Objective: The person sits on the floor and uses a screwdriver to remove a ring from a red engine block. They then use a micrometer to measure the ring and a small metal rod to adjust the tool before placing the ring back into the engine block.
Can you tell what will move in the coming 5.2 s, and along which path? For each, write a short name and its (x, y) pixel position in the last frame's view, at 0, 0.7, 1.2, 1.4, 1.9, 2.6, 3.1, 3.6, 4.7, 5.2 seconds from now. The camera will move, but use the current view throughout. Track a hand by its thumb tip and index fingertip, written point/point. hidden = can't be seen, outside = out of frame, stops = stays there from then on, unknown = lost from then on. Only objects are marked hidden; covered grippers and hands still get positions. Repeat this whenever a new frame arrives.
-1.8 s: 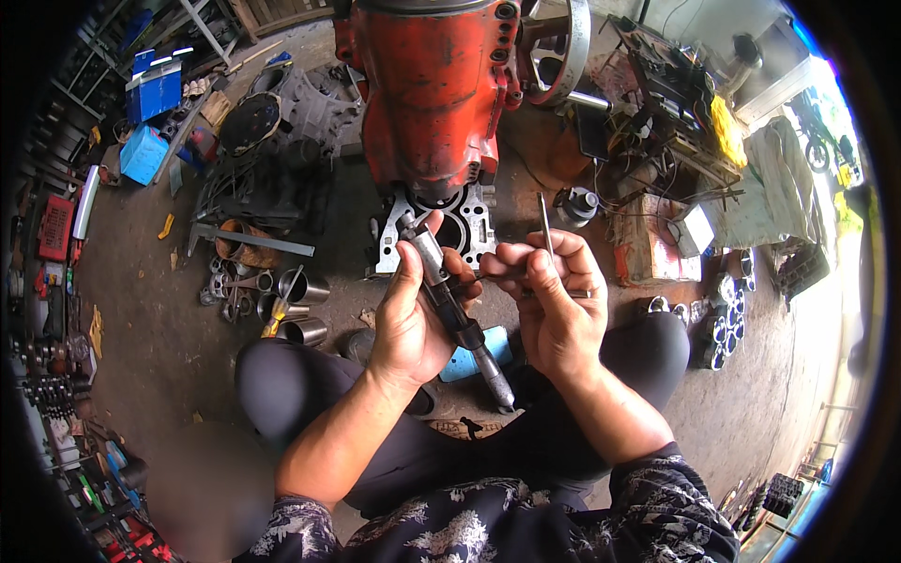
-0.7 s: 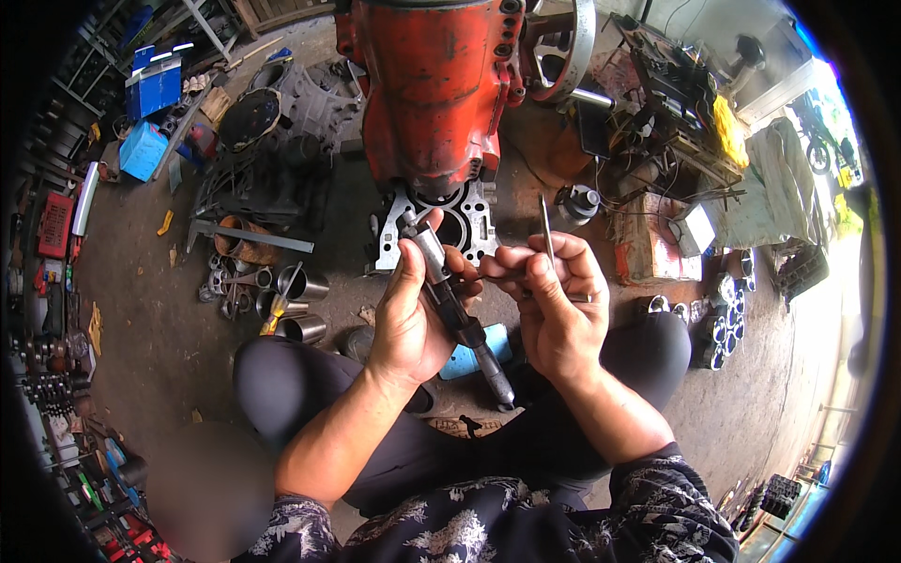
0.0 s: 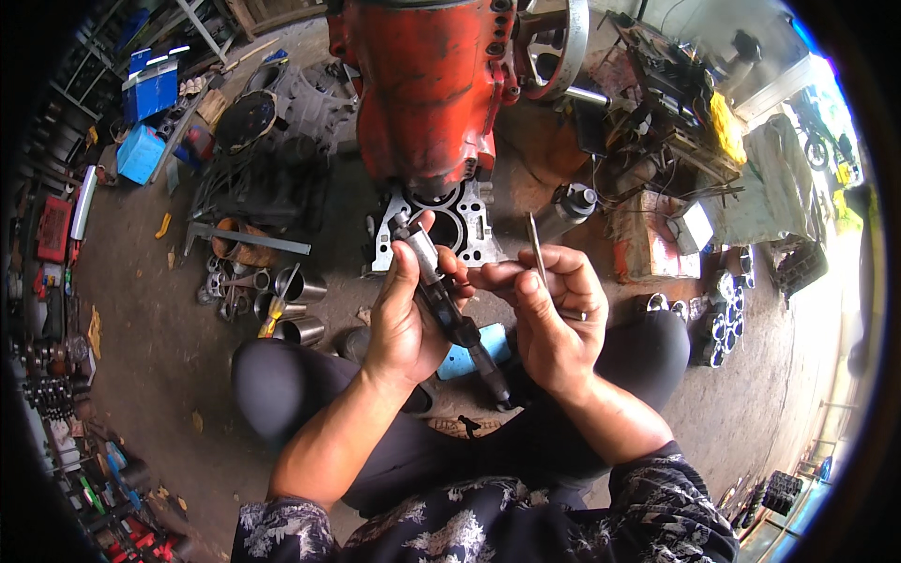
steel micrometer: (446, 308) (412, 273) (409, 275) (416, 296) (423, 309) (355, 284) (347, 280) (357, 277) (348, 282) (356, 281)
small thin metal rod: (536, 249) (464, 302) (446, 318) (450, 332) (454, 342) (433, 306) hidden hidden hidden hidden
short dark steel cutter bit: (441, 303) hidden hidden hidden hidden (330, 263) (325, 263) (336, 261) (326, 263) (338, 266)
left hand: (387, 245)/(427, 216) (385, 248)/(418, 202) (426, 309)/(416, 226) (440, 330)/(422, 248) (447, 344)/(433, 267) (264, 233)/(313, 178) (259, 232)/(310, 175) (270, 230)/(314, 173) (260, 232)/(308, 165) (265, 230)/(314, 164)
right hand: (528, 281)/(526, 257) (480, 321)/(483, 299) (467, 340)/(470, 317) (465, 347)/(464, 332) (464, 354)/(463, 341) (418, 361)/(429, 358) (431, 355)/(425, 377) (439, 337)/(422, 370) (425, 366)/(428, 377) (445, 344)/(421, 391)

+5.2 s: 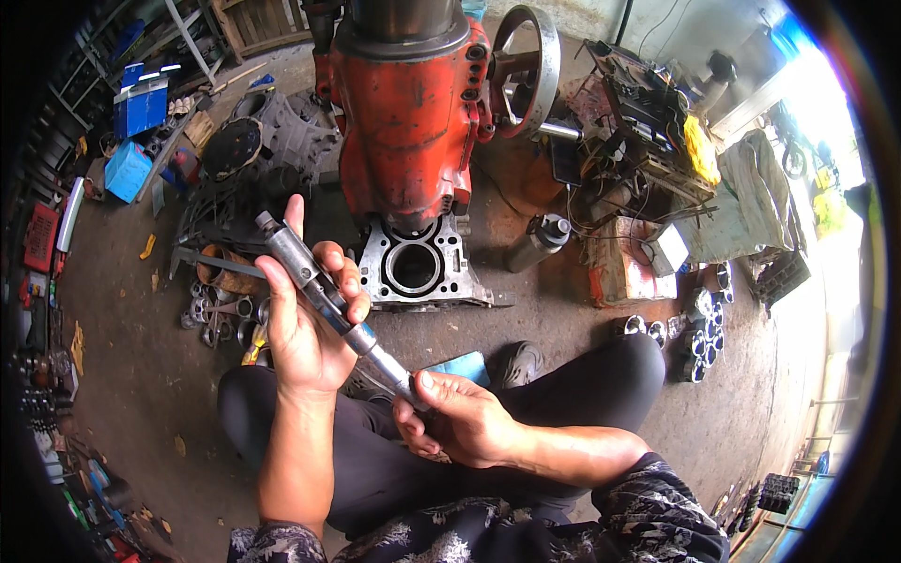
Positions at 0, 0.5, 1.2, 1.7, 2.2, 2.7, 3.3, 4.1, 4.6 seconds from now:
steel micrometer: (339, 314) (335, 315) (327, 317) (338, 316) (338, 317) (334, 318) (337, 332) (713, 173) hidden
small thin metal rod: hidden (396, 346) (394, 349) (373, 378) (372, 387) (371, 381) (394, 335) hidden hidden
short dark steel cutter bit: (322, 300) (314, 298) (308, 304) (324, 300) (324, 302) (320, 306) (343, 307) (371, 309) (397, 286)
left hand: (254, 264)/(300, 200) (251, 270)/(286, 201) (241, 271)/(286, 198) (248, 261)/(304, 196) (251, 259)/(308, 196) (245, 264)/(301, 199) (303, 277)/(335, 241) (415, 301)/(386, 322) (438, 287)/(409, 303)
right hand: (424, 372)/(402, 417) (401, 395)/(406, 399) (397, 402)/(404, 400) (421, 374)/(406, 410) (429, 376)/(411, 421) (416, 386)/(399, 416) (385, 393)/(403, 377) (692, 180)/(687, 190) (637, 85)/(629, 93)

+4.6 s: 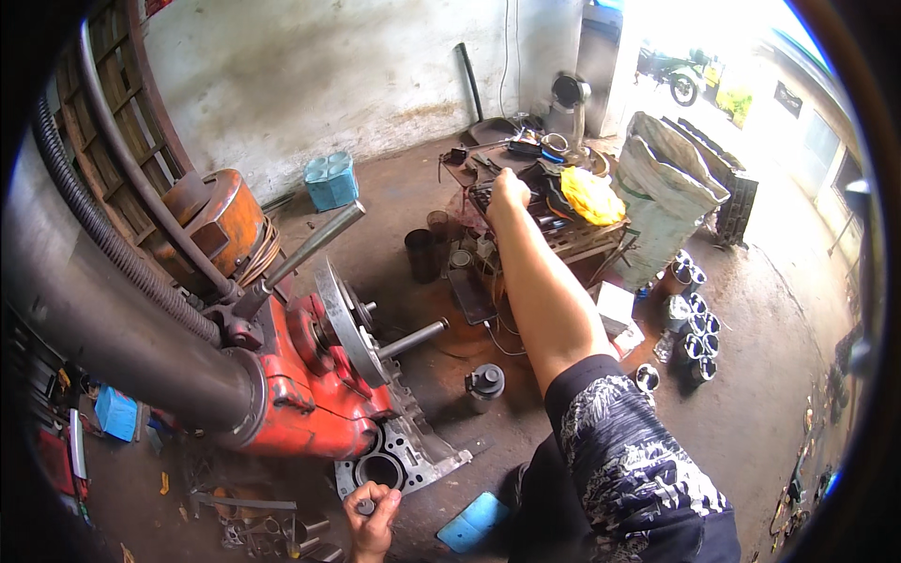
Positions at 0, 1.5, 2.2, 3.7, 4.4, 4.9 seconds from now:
yellow-handled screwdriver: (288, 560) (288, 560) hidden (335, 498) (336, 476) (337, 479)
short dark steel cutter bit: (365, 507) (402, 517) (414, 438) (382, 434) hidden hidden
left hand: (396, 494)/(381, 514) (426, 521)/(394, 483) (295, 546)/(274, 538) (330, 515)/(317, 505) (334, 496)/(325, 495) (329, 493)/(329, 502)
right hand: (501, 177)/(499, 188) (441, 522)/(413, 509) (414, 452)/(414, 433) (380, 445)/(386, 433) stops

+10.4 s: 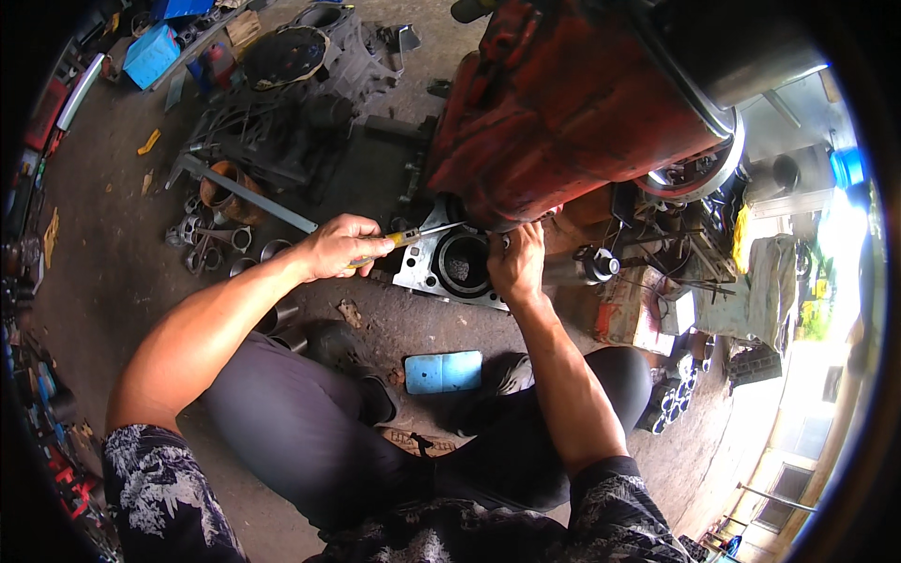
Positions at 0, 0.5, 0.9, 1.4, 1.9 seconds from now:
left hand: (391, 242)/(379, 256) (395, 249)/(377, 265) (406, 253)/(382, 252) stops

